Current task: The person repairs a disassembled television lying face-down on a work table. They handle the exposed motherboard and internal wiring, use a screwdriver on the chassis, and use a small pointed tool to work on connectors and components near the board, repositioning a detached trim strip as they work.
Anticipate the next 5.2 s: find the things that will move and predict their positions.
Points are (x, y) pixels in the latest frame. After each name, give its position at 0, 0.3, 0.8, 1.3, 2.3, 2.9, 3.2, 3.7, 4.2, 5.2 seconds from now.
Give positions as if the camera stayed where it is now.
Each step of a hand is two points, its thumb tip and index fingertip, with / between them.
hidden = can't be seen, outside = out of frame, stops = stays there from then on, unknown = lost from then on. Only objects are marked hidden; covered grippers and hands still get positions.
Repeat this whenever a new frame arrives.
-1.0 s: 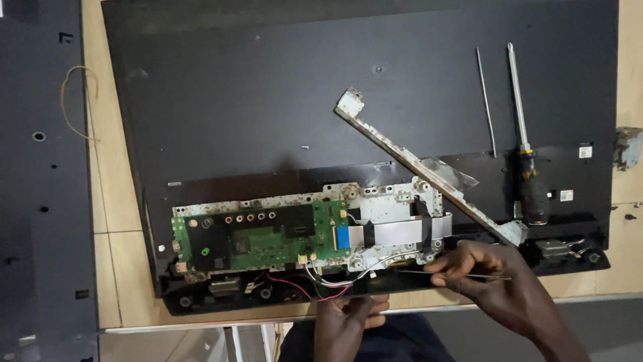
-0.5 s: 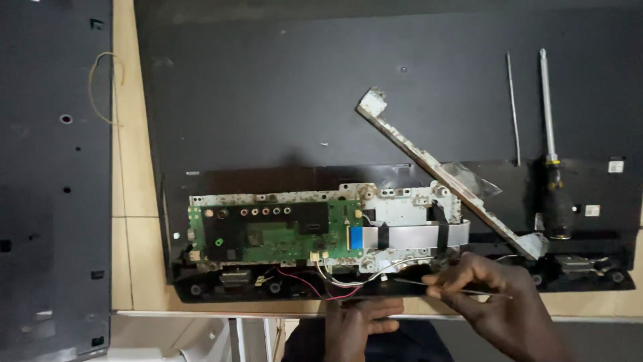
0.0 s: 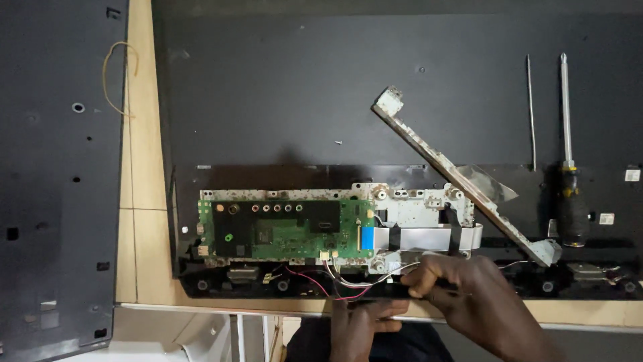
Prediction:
thin pointed metal tool: (430, 287) (422, 285) (424, 281) (426, 277) hidden (324, 345) (321, 355) (317, 333) (306, 324) hidden
left hand: (371, 297)/(401, 302) (377, 298)/(394, 300) (344, 295)/(356, 299) (332, 306)/(339, 294) (288, 302)/(287, 295) (290, 300)/(287, 293) (291, 307)/(289, 294) (290, 306)/(289, 297) (281, 313)/(282, 293) (301, 330)/(306, 317)
right hand: (420, 296)/(422, 298) (415, 294)/(419, 295) (419, 294)/(420, 306) (408, 289)/(416, 295) outside (331, 345)/(325, 347) (325, 352)/(323, 358) (320, 332)/(323, 336) (299, 317)/(308, 321) (430, 328)/(426, 312)

